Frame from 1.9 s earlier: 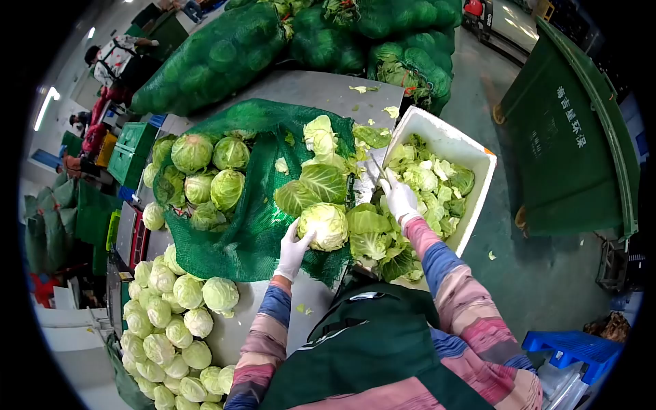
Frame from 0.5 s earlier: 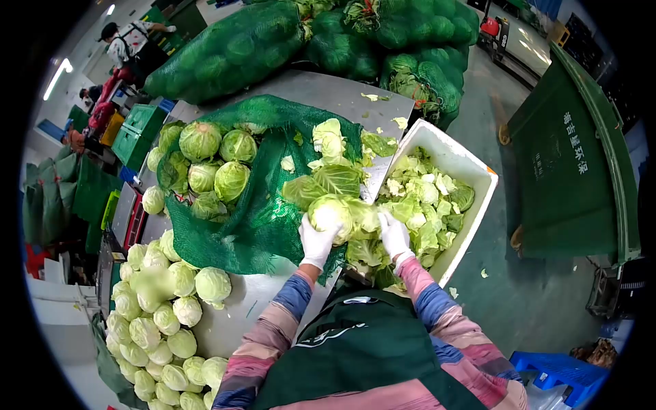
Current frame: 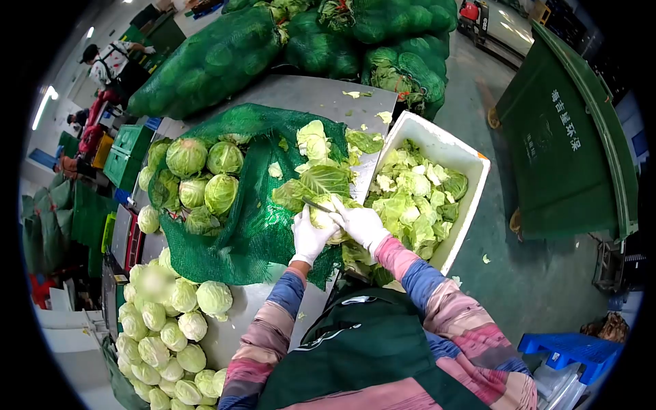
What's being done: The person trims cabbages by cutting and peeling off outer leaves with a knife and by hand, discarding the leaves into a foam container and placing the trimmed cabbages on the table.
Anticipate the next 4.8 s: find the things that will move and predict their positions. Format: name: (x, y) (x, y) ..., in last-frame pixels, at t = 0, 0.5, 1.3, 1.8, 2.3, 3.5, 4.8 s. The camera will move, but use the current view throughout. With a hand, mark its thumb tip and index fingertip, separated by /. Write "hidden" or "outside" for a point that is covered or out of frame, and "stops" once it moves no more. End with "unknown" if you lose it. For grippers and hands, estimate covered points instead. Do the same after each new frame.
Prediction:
kitchen knife: (319, 206) (364, 178) (345, 182) (343, 196) (348, 188) (300, 231) (324, 219)
pale green cabbage: (326, 218) (322, 227) (335, 219) (321, 224) (322, 219) (304, 229) (323, 226)
left hand: (337, 227)/(306, 205) (324, 247)/(303, 212) (338, 237)/(311, 206) (318, 243)/(296, 217) (316, 235)/(294, 208) (279, 223)/(307, 210) (337, 242)/(306, 212)
right hand: (332, 218)/(335, 197) (366, 185)/(370, 176) (344, 190)/(346, 182) (334, 214)/(359, 187) (344, 207)/(355, 189) (311, 261)/(321, 196) (334, 235)/(342, 215)

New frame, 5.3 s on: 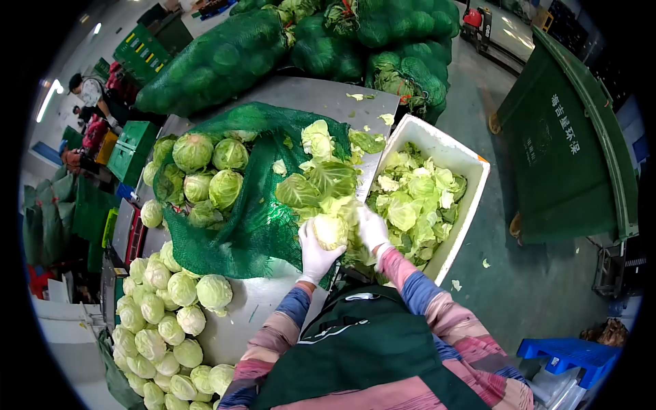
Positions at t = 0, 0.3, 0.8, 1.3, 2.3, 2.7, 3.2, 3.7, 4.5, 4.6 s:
kitchen knife: (380, 191) (411, 178) hidden hidden (375, 234) (365, 229) (344, 211) (321, 199) (356, 179) (364, 179)
pale green cabbage: (328, 232) (301, 229) (266, 241) (136, 278) hidden hidden hidden hidden hidden hidden
green cabbage: (206, 214) (206, 214) (206, 214) (206, 214) (210, 218) (188, 224) (324, 227) (320, 235) (318, 238) (315, 241)
left hand: (342, 246)/(311, 218) (279, 235)/(297, 224) (238, 249)/(271, 230) (132, 270)/(125, 279) (220, 219)/(195, 216) (200, 225)/(173, 228) (334, 230)/(312, 209) (343, 250)/(309, 224) (336, 257)/(321, 221) (330, 261)/(314, 226)
right hand: (359, 209)/(360, 205) (407, 191)/(428, 177) (309, 239)/(308, 217) (367, 240)/(367, 232) (374, 253)/(374, 247) (364, 247)/(367, 245) (330, 237)/(344, 200) (329, 219)/(337, 213) (351, 195)/(357, 196) (363, 196)/(367, 201)

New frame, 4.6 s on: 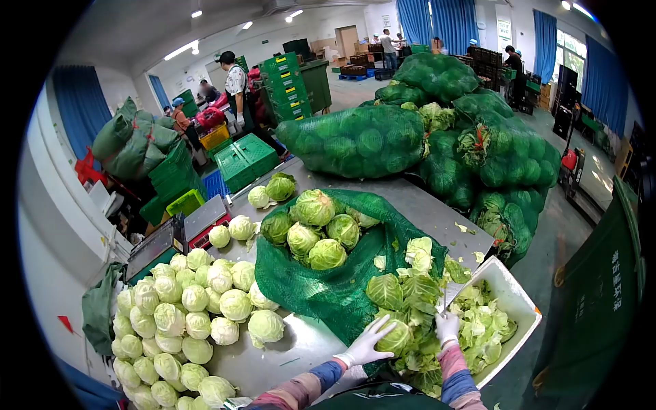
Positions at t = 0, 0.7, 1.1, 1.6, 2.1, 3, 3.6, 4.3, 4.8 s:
kitchen knife: (444, 301) (432, 319) (407, 327) (408, 330) (397, 327) (406, 322) (412, 318) hidden hidden
green cabbage: (392, 334) (397, 331) (399, 329) (402, 327) (378, 342) (406, 330) (405, 324) (401, 332) (415, 322)
left hand: (393, 354)/(396, 323) (398, 345)/(381, 312) (400, 344)/(384, 311) (403, 342)/(388, 310) (377, 339)/(361, 328) (399, 336)/(393, 313) (407, 334)/(389, 312) (393, 343)/(383, 321) (413, 330)/(396, 306)
right hand: (436, 314)/(437, 319) (428, 336)/(434, 325) (412, 344)/(417, 339) (413, 345)/(420, 344) (396, 342)/(400, 334) (417, 323)/(420, 308) (414, 334)/(425, 318) (473, 323)/(481, 318) (427, 329)/(431, 322)

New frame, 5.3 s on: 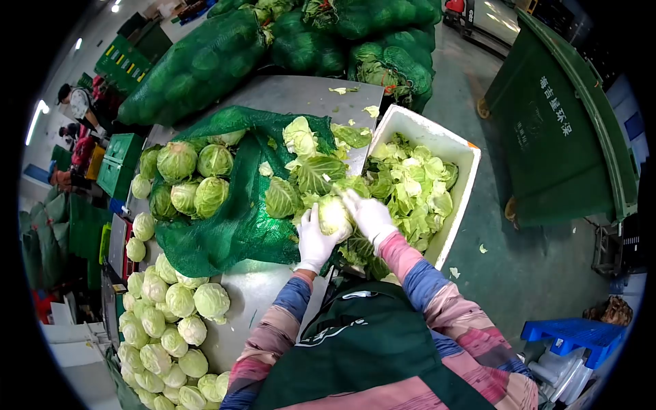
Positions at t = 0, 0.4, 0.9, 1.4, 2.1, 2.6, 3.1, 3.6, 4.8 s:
kitchen knife: hidden hidden (354, 190) (326, 194) (328, 200) (361, 187) (321, 214) (366, 184) hidden
green cabbage: (332, 217) (327, 220) (327, 220) (320, 229) (322, 234) (320, 233) (322, 226) (318, 238) (321, 221)
left hand: (342, 233)/(314, 205) (331, 236)/(303, 209) (328, 237)/(302, 211) (329, 239)/(298, 215) (337, 242)/(298, 216) (325, 241)/(300, 226) (337, 241)/(306, 215) (319, 260)/(293, 231) (334, 238)/(303, 209)
right hand: (345, 204)/(348, 189) (337, 217)/(358, 189) (360, 215)/(365, 207) (330, 214)/(340, 214) (329, 221)/(339, 211) (361, 203)/(376, 192) (333, 226)/(337, 203) (367, 197)/(380, 187) (328, 217)/(331, 198)

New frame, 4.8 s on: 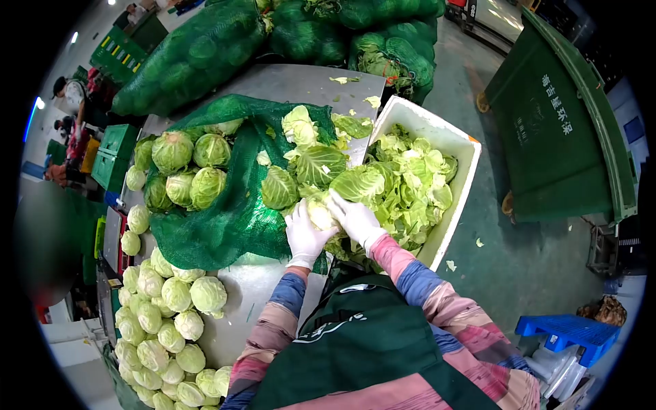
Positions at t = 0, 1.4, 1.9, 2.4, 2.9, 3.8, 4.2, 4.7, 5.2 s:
kitchen knife: hidden hidden (334, 194) (312, 189) (279, 182) (315, 205) (316, 200) (317, 194) (355, 170)
green cabbage: (322, 213) (317, 230) (309, 235) (299, 238) (287, 204) (318, 218) (322, 220) (303, 226) (286, 231)
left hand: (334, 230)/(303, 200) (323, 248)/(293, 217) (317, 262)/(284, 231) (280, 256)/(288, 245) (267, 208)/(297, 196) (329, 236)/(298, 201) (325, 242)/(300, 205) (310, 245)/(282, 222) (253, 231)/(286, 215)
right hand: (329, 208)/(332, 189) (310, 203)/(327, 201) (322, 211)/(336, 212) (307, 226)/(312, 200) (288, 223)/(289, 190) (325, 218)/(329, 194) (332, 197)/(333, 187) (318, 210)/(335, 181) (354, 192)/(363, 177)

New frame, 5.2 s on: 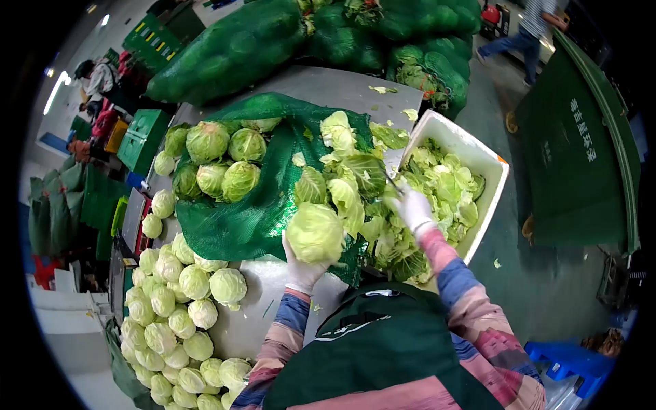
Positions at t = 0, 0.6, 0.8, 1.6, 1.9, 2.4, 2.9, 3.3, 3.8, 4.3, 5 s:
kitchen knife: (391, 180) (296, 295) (381, 206) (336, 232) (370, 232) (380, 233) (369, 212) (369, 218) (374, 217) (389, 205) (408, 189)
green cabbage: (315, 233) (301, 222) (229, 225) (170, 227) stops
green cabbage: (241, 180) (241, 180) (241, 180) (241, 180) (237, 183) (223, 195) (345, 226) (353, 221) (352, 220) (324, 243) (351, 230)
left hand: (288, 229)/(321, 217) (268, 233)/(294, 216) (191, 249)/(210, 224) (225, 179)/(225, 184) (234, 176)/(226, 188) (201, 217)/(223, 195) (341, 229)/(332, 224) (366, 240)/(331, 204) (365, 236)/(331, 202) (323, 243)/(305, 235) (350, 238)/(331, 215)
right hand: (388, 201)/(397, 187) (312, 322)/(308, 319) (368, 229)/(368, 226) (337, 251)/(338, 245) (366, 250)/(368, 251) (376, 250)/(380, 243) (368, 226)/(371, 214) (377, 234)/(385, 231) (377, 230)/(383, 229) (345, 231)/(347, 228) (403, 200)/(405, 202)

